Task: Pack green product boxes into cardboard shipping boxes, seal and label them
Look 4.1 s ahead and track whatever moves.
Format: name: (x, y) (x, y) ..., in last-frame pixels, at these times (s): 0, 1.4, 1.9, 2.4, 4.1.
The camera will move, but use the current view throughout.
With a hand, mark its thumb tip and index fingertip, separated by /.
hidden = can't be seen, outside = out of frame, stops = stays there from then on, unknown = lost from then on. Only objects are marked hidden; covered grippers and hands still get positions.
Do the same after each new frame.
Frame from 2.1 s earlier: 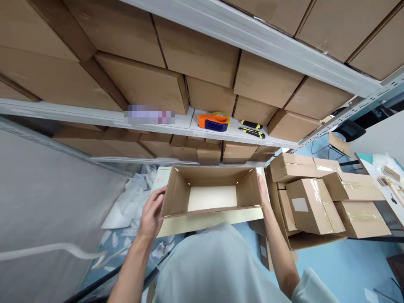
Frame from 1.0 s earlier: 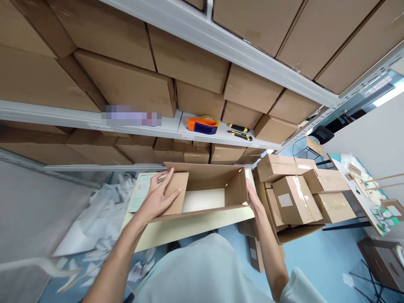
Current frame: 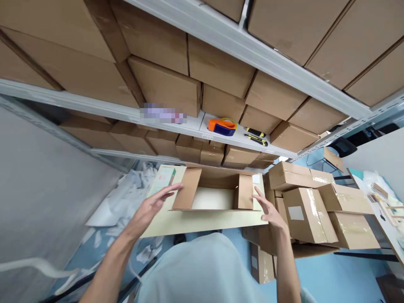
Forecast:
long brown cardboard shipping box: (215, 189) (217, 188) (216, 187) (217, 186) (181, 185)
right hand: (259, 215)/(250, 196) (246, 185)/(248, 185) (247, 184)/(250, 184) (245, 186)/(246, 186) (234, 157)/(234, 158)

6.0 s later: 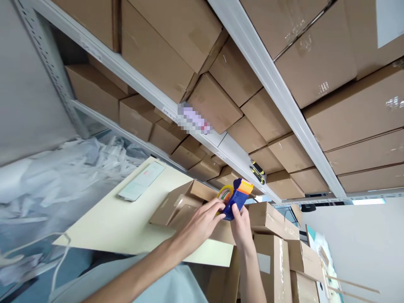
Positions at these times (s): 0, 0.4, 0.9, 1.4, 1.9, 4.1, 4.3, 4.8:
long brown cardboard shipping box: (186, 210) (186, 210) (186, 210) (186, 210) (186, 210) (196, 213) (197, 212) (204, 213)
orange and blue tape dispenser: (235, 199) (236, 195) (228, 197) (235, 206) (219, 211) (231, 213) stops
left hand: (223, 211)/(226, 213) (214, 203)/(214, 188) (206, 208)/(215, 201) (208, 220)/(222, 220) (200, 206)/(203, 212) (181, 195)/(178, 200) (176, 198)/(175, 192) (189, 195)/(186, 191)
right hand: (233, 204)/(226, 201) (227, 205)/(226, 198) (226, 213)/(225, 211) (235, 218)/(233, 221) (217, 233)/(225, 226) (227, 215)/(232, 217) (226, 215)/(231, 218) (229, 218)/(233, 220)

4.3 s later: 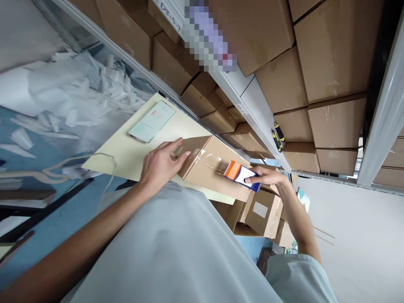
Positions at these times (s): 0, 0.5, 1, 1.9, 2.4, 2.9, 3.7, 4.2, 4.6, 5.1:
long brown cardboard shipping box: (210, 167) (216, 169) (222, 173) (213, 168) hidden hidden (225, 170) (225, 170) (225, 170) (217, 168)
orange and blue tape dispenser: (242, 175) (242, 176) (261, 187) (272, 195) (265, 191) (256, 191) (273, 115) (260, 107) (260, 112) (260, 112)
left hand: (189, 152)/(187, 143) (203, 150)/(198, 144) (209, 155)/(205, 155) (214, 156)/(209, 141) unknown
right hand: (244, 183)/(246, 183) (247, 187)/(248, 186) (270, 196)/(270, 199) (280, 201)/(277, 201) (269, 198)/(270, 198) (257, 197)/(260, 200) (274, 132)/(274, 129) (260, 116)/(263, 110) (272, 155)/(277, 144) (253, 177)/(257, 170)

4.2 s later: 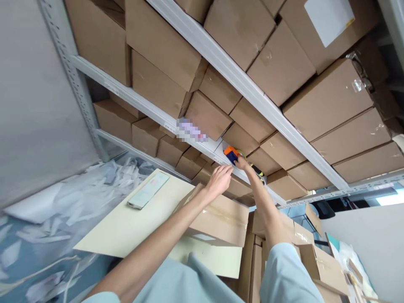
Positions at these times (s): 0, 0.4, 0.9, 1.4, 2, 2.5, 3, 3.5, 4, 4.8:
long brown cardboard shipping box: (215, 217) (215, 217) (206, 216) (216, 216) (214, 218) (214, 217) (197, 225) (196, 226) (204, 216) (207, 206)
left hand: (230, 177)/(235, 170) (224, 196)/(224, 181) (239, 222)/(236, 203) (229, 208)/(225, 190) (201, 197)/(185, 186) (190, 186)/(195, 187) (171, 212)/(169, 224) (182, 190)/(181, 200) (174, 198)/(174, 205) (173, 195)/(167, 193)
right hand: (232, 160)/(233, 156) (249, 185)/(251, 176) (243, 215)/(249, 209) (246, 215)/(257, 211) (245, 213)/(254, 211) (264, 224)/(248, 216) (221, 247)/(223, 242) (238, 220)/(227, 222) (242, 229)/(232, 233) (249, 220)/(249, 233)

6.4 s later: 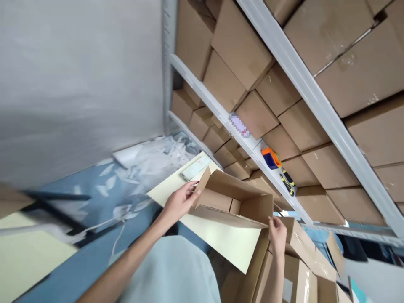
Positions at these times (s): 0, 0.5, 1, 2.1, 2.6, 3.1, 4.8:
long brown cardboard shipping box: (234, 202) (101, 279) outside hidden hidden hidden hidden
left hand: (202, 191)/(199, 184) outside unknown
right hand: (270, 216)/(268, 218) (200, 223)/(203, 218) outside/(18, 269) unknown

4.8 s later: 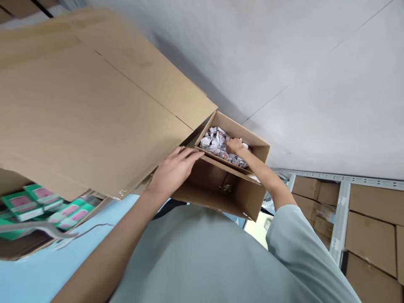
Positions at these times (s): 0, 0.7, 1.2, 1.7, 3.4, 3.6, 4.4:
long brown cardboard shipping box: (216, 187) (215, 187) (215, 187) (215, 188) (212, 193) (206, 184) (273, 283)
crumpled white paper wad: (226, 187) (226, 187) (226, 187) (226, 187) (226, 187) (229, 190) (248, 261)
crumpled white paper wad: hidden (247, 175) (220, 183) (220, 183) (220, 183) (219, 185) (240, 243)
crumpled white paper wad: hidden hidden hidden hidden (200, 189) (207, 185) (271, 289)
left hand: (194, 158)/(205, 154) (195, 161)/(203, 155) (194, 162)/(203, 157) (192, 161)/(205, 157) (187, 173)/(187, 141) unknown
right hand: (224, 141)/(227, 142) (251, 186)/(251, 186) (241, 183)/(238, 183) (216, 151)/(217, 146) (265, 212)/(263, 214) (260, 215)/(259, 214) outside

